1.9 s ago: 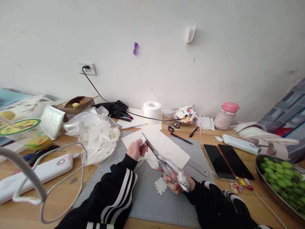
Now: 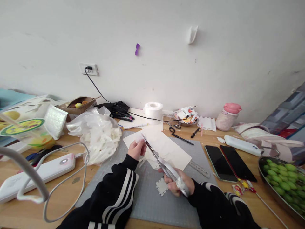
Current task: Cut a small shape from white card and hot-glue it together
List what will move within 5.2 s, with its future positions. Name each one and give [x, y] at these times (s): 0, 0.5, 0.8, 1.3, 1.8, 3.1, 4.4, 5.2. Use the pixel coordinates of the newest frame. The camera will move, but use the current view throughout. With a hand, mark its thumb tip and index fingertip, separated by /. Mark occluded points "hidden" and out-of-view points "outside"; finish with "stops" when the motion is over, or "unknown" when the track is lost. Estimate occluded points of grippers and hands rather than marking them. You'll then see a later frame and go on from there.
large silver scissors: [165, 165] [166, 161] [177, 151] [186, 154] stops
small plain white card piece: [141, 139] [141, 136] [141, 137] [148, 143] [155, 149] hidden hidden hidden
white scalloped card cutout: [162, 187] [162, 187] [162, 187] [162, 187] [162, 187] [168, 160] [167, 165] [167, 165]
left hand: [145, 139]/[145, 146] [144, 138]/[144, 144] [145, 137]/[148, 137] [153, 144]/[153, 144] [162, 154]/[160, 149] [167, 158]/[166, 156] [167, 158]/[166, 161] [167, 160]/[166, 163]
right hand: [168, 189]/[162, 174] [172, 177]/[161, 170] [181, 163]/[182, 157] [168, 171]/[169, 161] [161, 172]/[163, 173] [166, 155]/[166, 154] [167, 155]/[167, 157] [168, 154]/[167, 157]

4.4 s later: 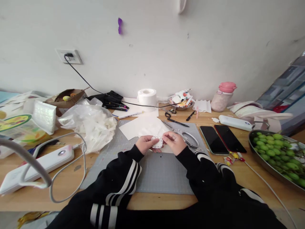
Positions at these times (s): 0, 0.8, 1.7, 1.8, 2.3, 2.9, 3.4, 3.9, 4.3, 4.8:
white scalloped card cutout: [158, 143] [158, 143] [156, 145] [156, 146] [157, 145] [157, 142] [150, 130] [150, 127] [149, 130] [148, 136]
white hot glue gun: [180, 97] [180, 97] [180, 97] [180, 97] [180, 97] [180, 97] [180, 97] [181, 94] [198, 78] [191, 101]
left hand: [161, 139]/[161, 143] [161, 141]/[161, 144] [162, 143]/[159, 146] [162, 143]/[159, 146] [163, 142]/[159, 145] [162, 141]/[160, 143] [156, 134]/[154, 139] [155, 132]/[156, 140] [156, 134]/[154, 139] [154, 135]/[152, 138]
right hand: [162, 137]/[162, 139] [162, 135]/[162, 139] [161, 142]/[160, 143] [161, 142]/[160, 143] [161, 141]/[161, 143] [166, 137]/[165, 140] [177, 100]/[177, 101] [180, 97]/[182, 97] [194, 87]/[188, 89] [186, 103]/[190, 110]

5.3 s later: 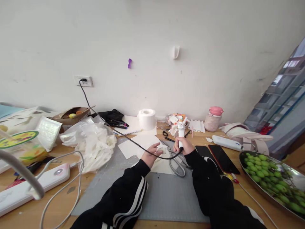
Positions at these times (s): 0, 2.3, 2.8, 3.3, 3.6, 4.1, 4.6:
white scalloped card cutout: [161, 149] [164, 131] [158, 153] [152, 150] [151, 149] [149, 149] [149, 148]
white hot glue gun: [181, 130] [194, 128] [196, 131] [189, 133] [184, 136] [175, 143] [174, 144]
left hand: [163, 152]/[162, 154] [165, 133]/[166, 136] [160, 153]/[160, 158] [155, 149]/[154, 150] [153, 148]/[153, 148] [152, 147]/[152, 149] [151, 147]/[150, 149]
right hand: [176, 138]/[178, 143] [183, 140]/[182, 140] [188, 134]/[188, 134] [182, 140]/[181, 140] [174, 142]/[177, 145] [168, 146]/[173, 144] [168, 147]/[173, 145]

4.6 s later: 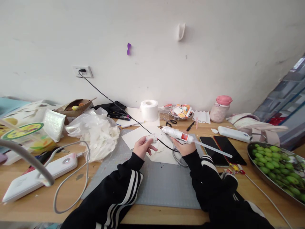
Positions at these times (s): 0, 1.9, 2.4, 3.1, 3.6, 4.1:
white hot glue gun: [178, 135] [182, 128] [182, 127] [181, 127] [176, 133] [167, 142]
left hand: [154, 138]/[153, 140] [154, 138]/[149, 138] [152, 137]/[147, 138] [154, 137]/[148, 139] stops
right hand: [172, 138]/[176, 136] [176, 135]/[179, 135] [177, 139]/[180, 135] [175, 137]/[180, 132] [172, 142]/[170, 138] [170, 151]/[168, 150]

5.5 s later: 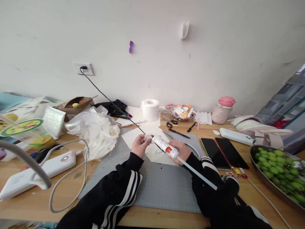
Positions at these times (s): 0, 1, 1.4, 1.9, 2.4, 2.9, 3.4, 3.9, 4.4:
white hot glue gun: [165, 146] [167, 143] [168, 140] [166, 147] stops

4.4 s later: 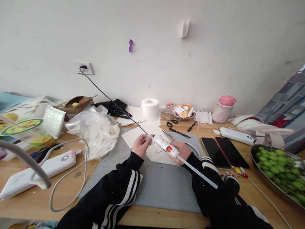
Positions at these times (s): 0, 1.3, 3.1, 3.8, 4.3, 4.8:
white hot glue gun: [166, 146] [167, 144] [169, 141] [181, 134] [179, 135] hidden
right hand: [169, 154]/[169, 153] [170, 152]/[175, 150] [171, 151]/[172, 149] [175, 143]/[176, 149] [173, 143]/[175, 150] unknown

